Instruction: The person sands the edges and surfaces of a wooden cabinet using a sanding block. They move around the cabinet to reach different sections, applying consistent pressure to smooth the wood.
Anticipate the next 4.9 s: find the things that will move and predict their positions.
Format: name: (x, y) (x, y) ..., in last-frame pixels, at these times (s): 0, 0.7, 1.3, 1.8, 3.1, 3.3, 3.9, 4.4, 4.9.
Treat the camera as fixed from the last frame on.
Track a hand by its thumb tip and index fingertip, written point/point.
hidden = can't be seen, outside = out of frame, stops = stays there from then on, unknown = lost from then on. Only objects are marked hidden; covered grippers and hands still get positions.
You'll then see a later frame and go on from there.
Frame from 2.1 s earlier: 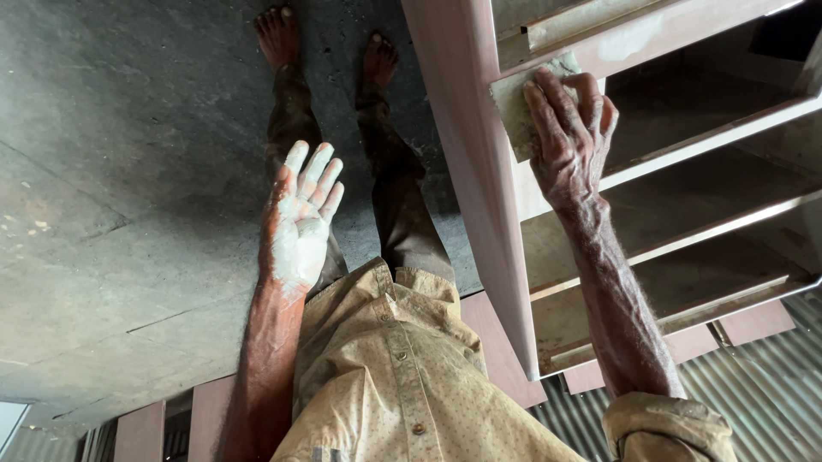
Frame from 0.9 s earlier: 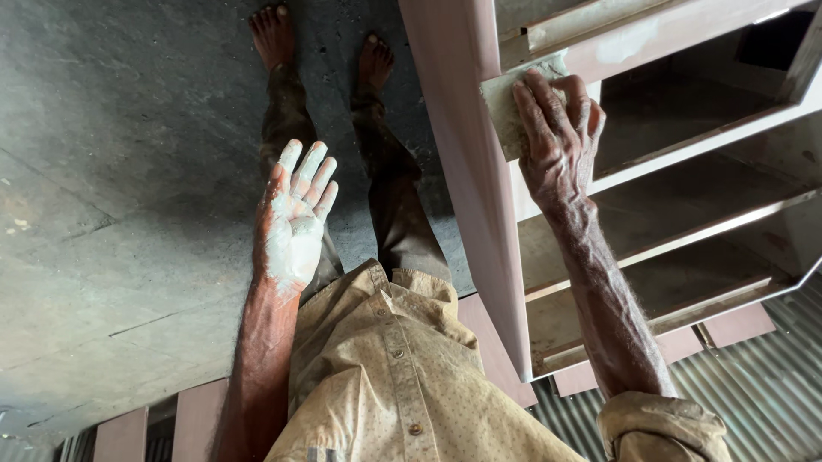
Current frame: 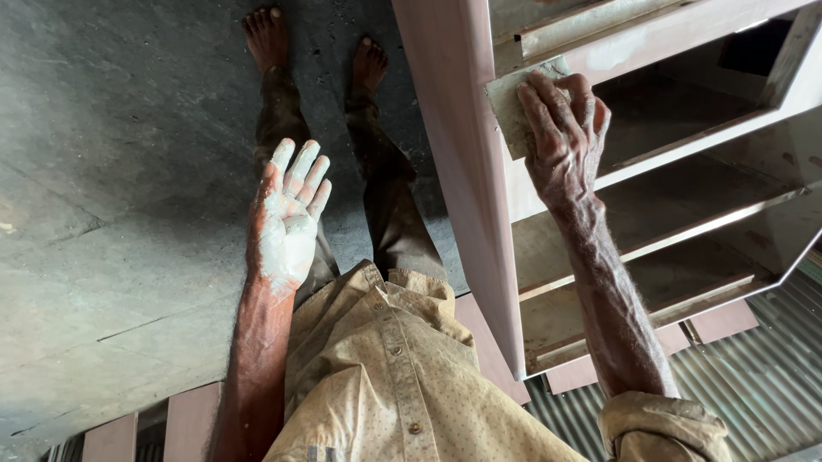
flat rectangular putty scraper: (532, 107) (576, 140) (414, 262) (431, 280) (574, 126) (462, 201) (272, 218) (403, 202) (405, 129)
lump of pale grey putty: (297, 243) (327, 241) (379, 223) (396, 199) (367, 217) (398, 217) (191, 143) outside outside
left hand: (267, 170)/(291, 140) (305, 163)/(326, 129) (300, 148)/(359, 100) (325, 106)/(411, 88) (290, 142)/(344, 87) (317, 127)/(385, 69) outside outside unknown
right hand: (521, 116)/(529, 85) (567, 155)/(564, 119) (397, 292)/(409, 238) (444, 269)/(426, 253) (554, 160)/(552, 139) (476, 213)/(476, 197) (258, 263)/(249, 198) (386, 208)/(416, 183) (390, 133)/(427, 113)

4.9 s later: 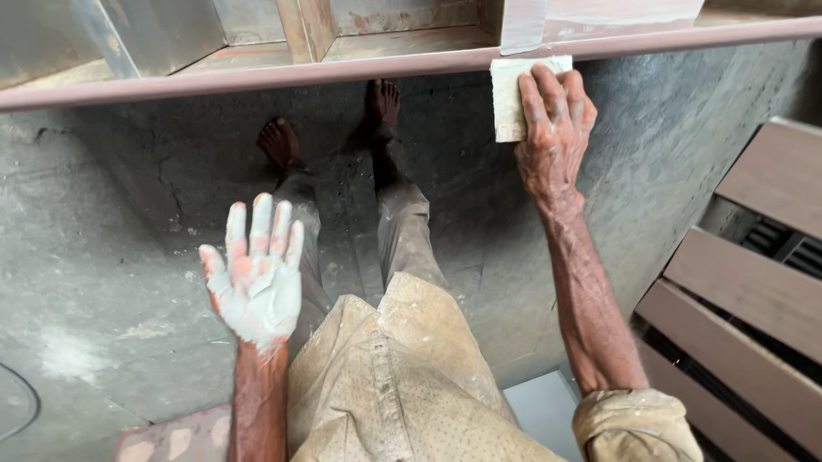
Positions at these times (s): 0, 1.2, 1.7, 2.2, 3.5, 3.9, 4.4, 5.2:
flat rectangular putty scraper: (530, 99) (503, 144) (539, 151) (526, 94) (465, 199) (448, 233) (535, 330) (773, 282)
lump of pale grey putty: (279, 295) (269, 285) (291, 267) (282, 277) (303, 275) (384, 334) (538, 350) (711, 212)
left hand: (200, 252)/(241, 202) (203, 230)/(248, 189) (226, 209)/(271, 160) (219, 221)/(260, 179) (251, 197)/(304, 131) (392, 320)/(459, 147) (642, 352)/(604, 172) (788, 163)/(753, 143)
right hand: (527, 111)/(527, 74) (523, 154)/(507, 124) (545, 166)/(545, 132) (528, 107)/(528, 64) (454, 219)/(450, 195) (436, 260)/(435, 223) (533, 347)/(519, 311) (737, 288)/(821, 285)

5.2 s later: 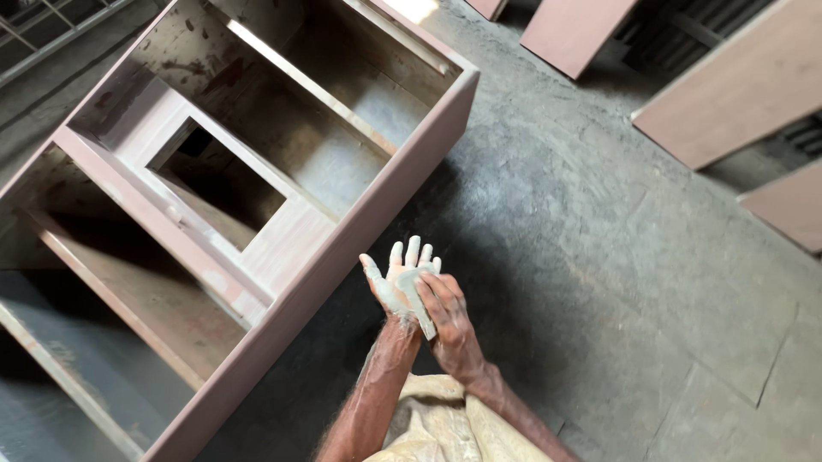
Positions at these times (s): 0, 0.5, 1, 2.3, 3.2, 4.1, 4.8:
flat rectangular putty scraper: (421, 299) (513, 193) (567, 108) outside outside outside outside
lump of pale grey putty: (408, 285) (473, 130) (550, 26) outside outside outside outside
left hand: (360, 257)/(395, 241) (437, 91)/(461, 83) outside outside outside outside outside
right hand: (433, 314)/(428, 281) (527, 204)/(512, 182) (573, 102)/(556, 104) outside outside outside outside

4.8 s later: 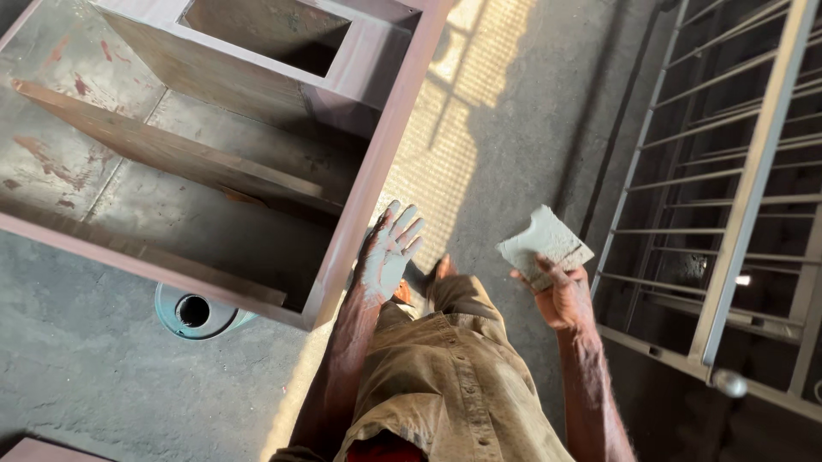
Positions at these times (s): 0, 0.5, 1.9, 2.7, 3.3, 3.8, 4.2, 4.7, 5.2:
flat rectangular putty scraper: (545, 249) (509, 59) (417, 18) (415, 21) (415, 17) (411, 21) (404, 25) (334, 48) (421, 19)
lump of pale grey putty: (390, 269) (346, 202) (290, 105) (288, 103) (290, 106) (290, 102) (306, 84) (320, 73) (302, 11)
left hand: (385, 215)/(396, 203) (313, 146)/(330, 143) (262, 68)/(287, 95) (263, 68)/(288, 96) (265, 72)/(291, 98) (265, 67)/(291, 95) (280, 48)/(306, 72) (275, 30)/(314, 49) outside
right hand: (546, 260)/(542, 248) (508, 73)/(501, 65) (424, 33)/(422, 6) (426, 39)/(419, 6) (424, 32)/(418, 3) (420, 37)/(412, 4) (408, 30)/(404, 12) (337, 69)/(328, 22) (418, 8)/(406, 15)

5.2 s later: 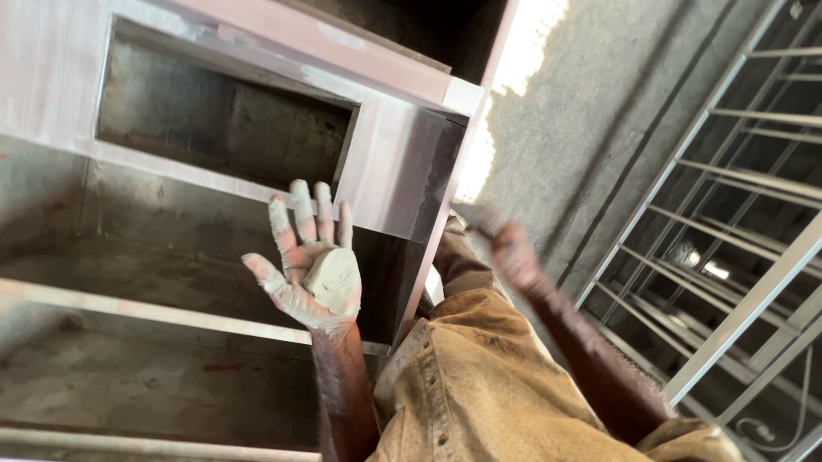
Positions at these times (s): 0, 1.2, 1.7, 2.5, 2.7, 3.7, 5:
flat rectangular putty scraper: (478, 219) (463, 87) (464, 116) (437, 298) (513, 205) (510, 146) (489, 184)
lump of pale grey putty: (334, 280) (349, 318) (354, 309) (371, 274) (362, 279) (380, 244) (398, 262)
left hand: (251, 265)/(278, 201) (284, 294)/(306, 249) (292, 277)/(316, 231) (291, 265)/(313, 205) (288, 260)/(312, 204) (308, 209)/(352, 156) (334, 233)/(364, 188)
right hand: (477, 213)/(455, 191) (457, 77)/(447, 56) (465, 107)/(458, 93) (447, 315)/(432, 281) (518, 232)/(512, 207) (530, 146)/(506, 138) (476, 183)/(469, 171)

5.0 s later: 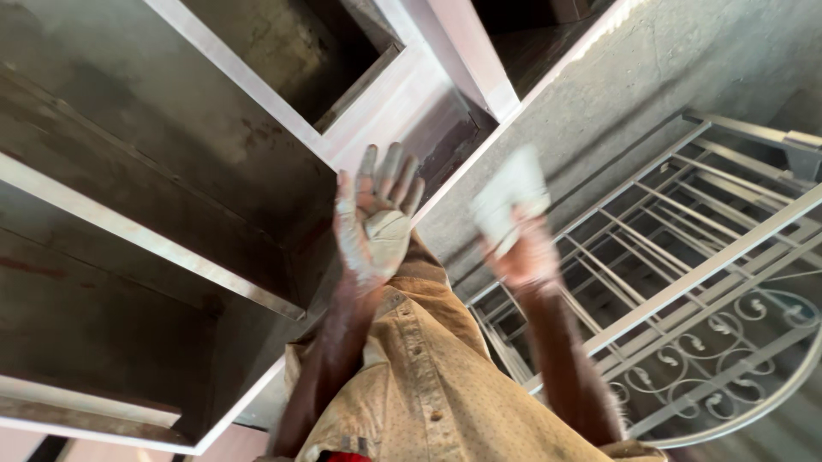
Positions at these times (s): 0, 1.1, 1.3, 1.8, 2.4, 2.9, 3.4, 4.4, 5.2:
flat rectangular putty scraper: (511, 200) (429, 251) (489, 237) (501, 108) (494, 97) (498, 89) (563, 119) (533, 149) (511, 139)
lump of pale grey putty: (387, 236) (377, 221) (365, 223) (319, 249) (305, 235) (299, 240) (314, 235) (329, 222) (333, 258)
left hand: (337, 174)/(377, 140) (297, 164)/(341, 108) (277, 159)/(330, 96) (252, 184)/(297, 137) (239, 166)/(282, 128) (231, 171)/(274, 132) (250, 158)/(293, 121) (268, 153)/(305, 120) (280, 212)/(309, 181)
right hand: (509, 196)/(489, 178) (424, 257)/(413, 231) (468, 241)/(460, 210) (506, 116)/(513, 83) (495, 109)/(509, 77) (498, 75)/(507, 60) (559, 118)/(546, 134) (530, 149)/(528, 144) (505, 140)/(503, 130)

